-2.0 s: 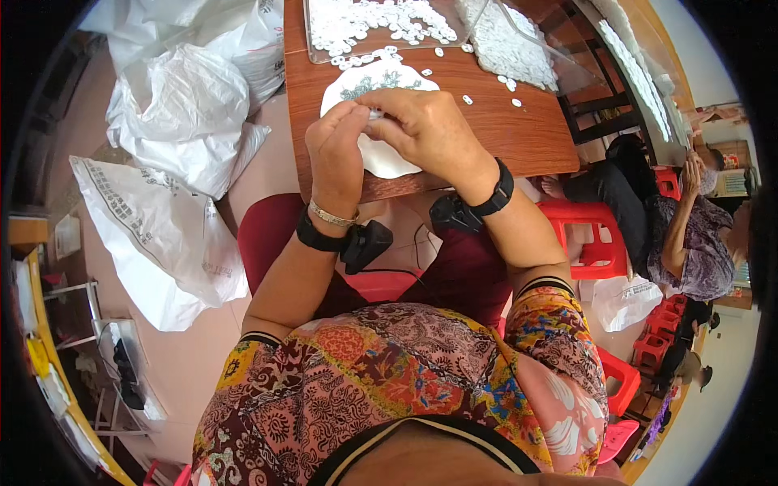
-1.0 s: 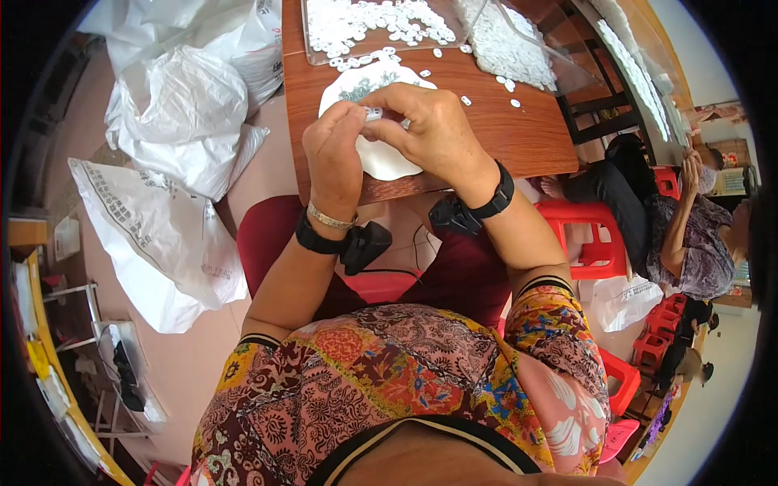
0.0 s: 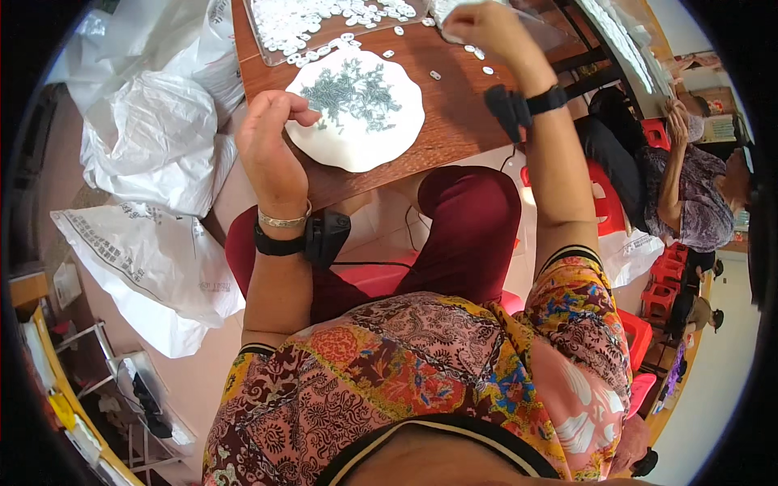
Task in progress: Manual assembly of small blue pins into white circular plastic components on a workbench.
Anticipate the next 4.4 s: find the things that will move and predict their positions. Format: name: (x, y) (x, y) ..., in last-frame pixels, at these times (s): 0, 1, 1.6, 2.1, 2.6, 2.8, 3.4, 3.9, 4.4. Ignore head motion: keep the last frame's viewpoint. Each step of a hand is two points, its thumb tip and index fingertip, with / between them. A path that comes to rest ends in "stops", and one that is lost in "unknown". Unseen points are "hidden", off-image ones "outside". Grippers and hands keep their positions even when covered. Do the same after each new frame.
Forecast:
white plastic ring piece: hidden (320, 99) (311, 101) (279, 95) (308, 97) (314, 96) (323, 97) stops
left hand: (281, 98)/(302, 105) (300, 97)/(329, 112) (296, 100)/(310, 109) (272, 97)/(286, 104) (308, 102)/(315, 109) (314, 102)/(320, 110) (323, 102)/(329, 111) (325, 104)/(331, 112) (324, 109)/(330, 116)
right hand: (448, 32)/(452, 25) (338, 89)/(330, 80) (330, 101)/(318, 86) (342, 124)/(339, 123) (341, 84)/(331, 77) (340, 78)/(331, 79) (331, 82)/(332, 92) (334, 83)/(337, 93) (328, 95)/(340, 102)

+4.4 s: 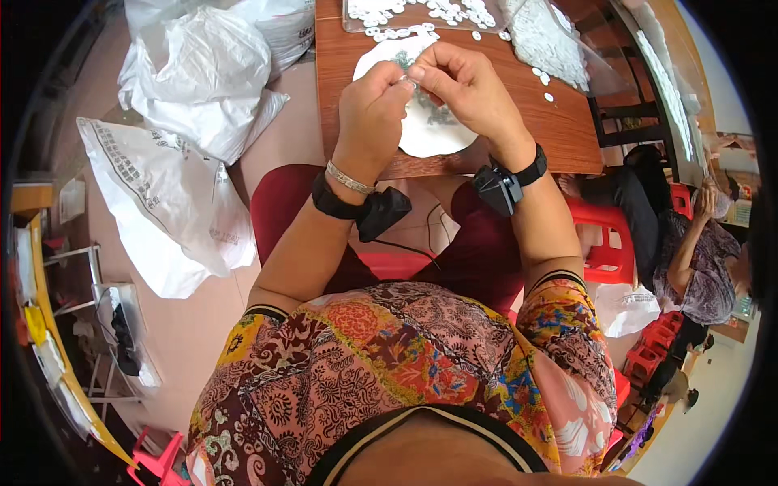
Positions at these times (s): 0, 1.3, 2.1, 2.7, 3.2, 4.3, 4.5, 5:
white plastic ring piece: (405, 77) (367, 58) (374, 60) (379, 65) (376, 65) (385, 67) (395, 67) (410, 76)
white oval plastic disc: (464, 54) (464, 54) (464, 54) (464, 54) (468, 64) (473, 48) (429, 69) (423, 79)
left hand: (405, 84)/(406, 93) (368, 63)/(374, 72) (374, 65)/(379, 76) (378, 70)/(381, 81) (375, 70)/(380, 82) (387, 70)/(394, 81) (390, 68)/(403, 76) (404, 74)/(417, 86)
right hand: (412, 72)/(420, 83) (433, 83)/(435, 74) (422, 90)/(420, 81) (467, 53)/(463, 46) (471, 60)/(474, 58) (478, 47)/(473, 41) (438, 61)/(429, 52) (429, 77)/(418, 67)

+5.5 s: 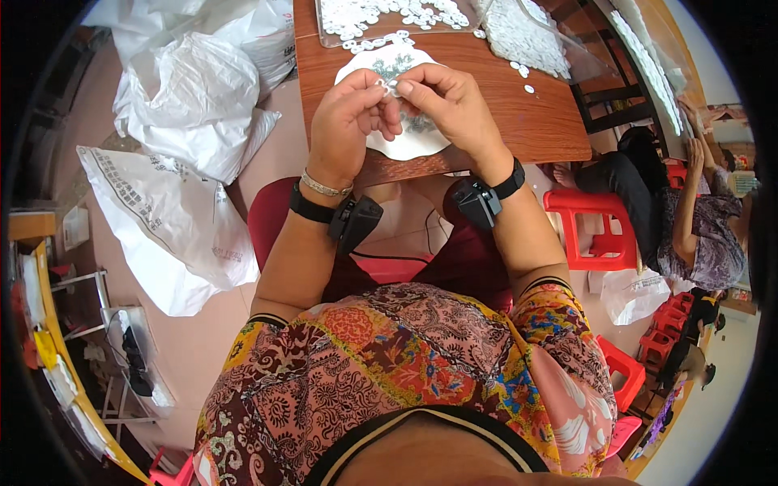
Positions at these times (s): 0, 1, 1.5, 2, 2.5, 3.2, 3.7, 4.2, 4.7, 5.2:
white plastic ring piece: (383, 85) (383, 87) (382, 87) (392, 92) (393, 94) (389, 91) (393, 93) (396, 100) stops
white oval plastic disc: (393, 85) (406, 80) (396, 98) (407, 79) (404, 80) (397, 87) (399, 94) stops
left hand: (372, 84)/(387, 98) (384, 91)/(389, 102) (375, 87)/(386, 97) (390, 95)/(394, 109) (393, 101)/(393, 111) (387, 96)/(393, 109) (390, 93)/(400, 107) (384, 91)/(400, 102) (382, 93)/(396, 107) (383, 96)/(394, 111)
right hand: (402, 88)/(393, 87) (414, 86)/(401, 69) (404, 107)/(392, 92) (419, 78)/(412, 72) (417, 81)/(411, 76) (402, 100)/(399, 83) (402, 109)/(399, 85) (394, 106)/(389, 83) (392, 106)/(390, 91) (397, 109)/(398, 93)

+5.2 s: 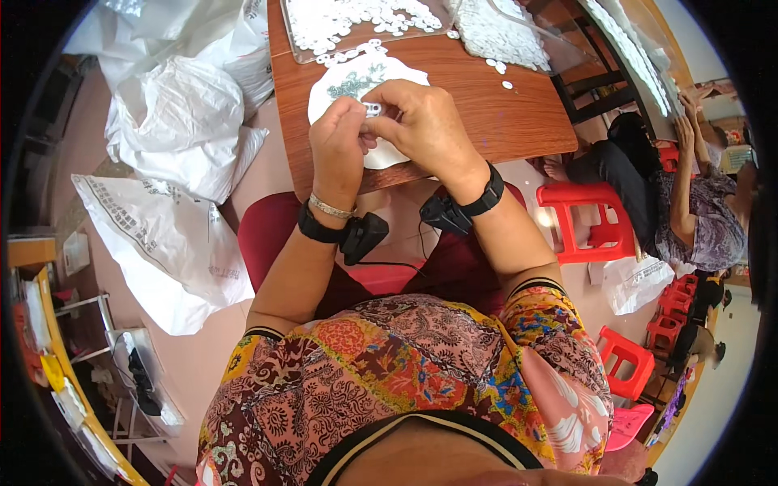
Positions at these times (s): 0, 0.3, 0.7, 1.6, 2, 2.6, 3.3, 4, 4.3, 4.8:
white plastic ring piece: hidden hidden hidden hidden hidden hidden (392, 31) (421, 54) (408, 60) (375, 76)
left hand: (358, 106)/(371, 120) (355, 107)/(368, 121) (355, 103)/(369, 112) (291, 88)/(311, 88) (284, 89)/(305, 90) (283, 87)/(305, 86) (294, 85)/(313, 88) (327, 91)/(341, 97) (321, 89)/(337, 95) (339, 92)/(351, 101)
right hand: (373, 118)/(372, 102) (370, 119)/(369, 106) (377, 109)/(378, 93) outside outside (390, 96)/(385, 85) (390, 36)/(393, 35) (423, 55)/(422, 51) (396, 48)/(404, 42) (381, 72)/(385, 76)

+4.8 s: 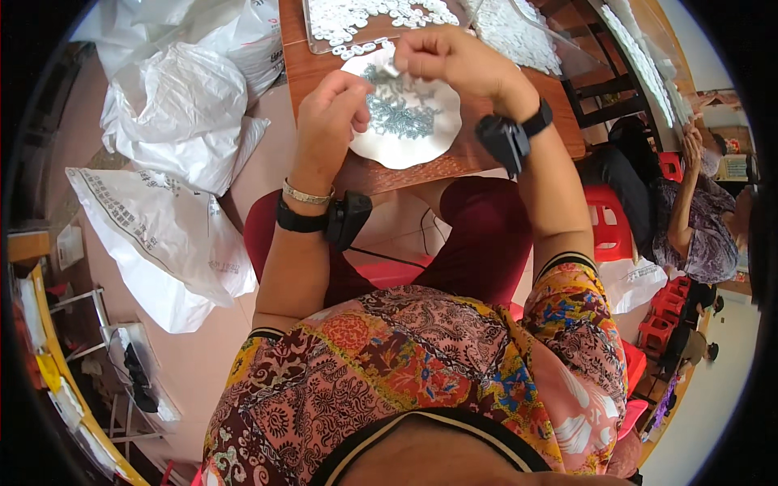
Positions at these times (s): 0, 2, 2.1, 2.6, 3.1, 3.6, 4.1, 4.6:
white plastic ring piece: (391, 70) (378, 93) (391, 101) (377, 90) stops
left hand: (356, 85)/(368, 94) (375, 97)/(374, 105) (388, 104)/(385, 103) (371, 92)/(383, 102) (373, 95)/(372, 99) (378, 97)/(376, 99) (378, 97)/(380, 107) (375, 96)/(380, 105)
right hand: (399, 66)/(401, 71) (402, 78)/(400, 83) (400, 76)/(399, 86) (389, 87)/(389, 99) (400, 76)/(403, 88) (395, 77)/(397, 86) (389, 80)/(389, 91) (387, 79)/(385, 88)

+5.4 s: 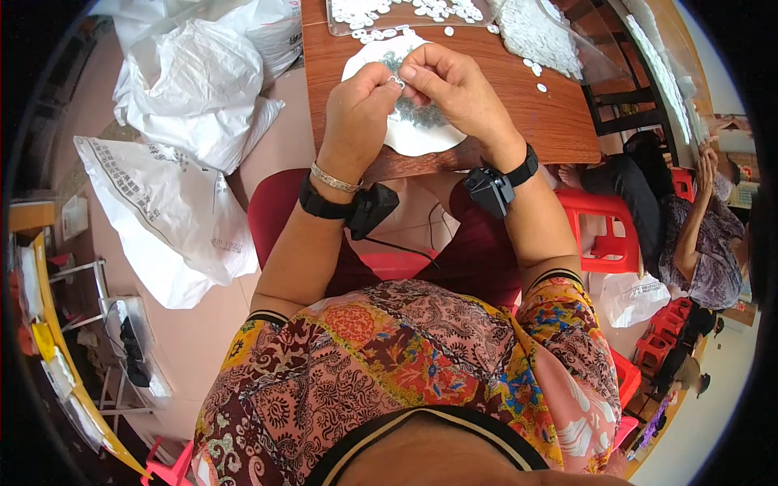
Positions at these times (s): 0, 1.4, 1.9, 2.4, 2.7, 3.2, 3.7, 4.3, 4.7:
white plastic ring piece: (397, 83) (381, 78) (384, 78) (382, 75) (391, 81) stops
white oval plastic disc: (449, 30) hidden (444, 36) (413, 55) (406, 64) (399, 63) (397, 72) (402, 62) (404, 65)
left hand: (392, 85)/(394, 93) (375, 81)/(382, 93) (381, 79)/(388, 90) (379, 76)/(384, 87) (388, 84)/(392, 94) stops
right hand: (405, 70)/(405, 80) (452, 30)/(444, 22) (446, 37)/(440, 36) (420, 58)/(407, 47) (411, 66)/(398, 57) (405, 66)/(393, 57) (400, 73)/(387, 64) (406, 65)/(395, 56) (406, 68)/(395, 59)

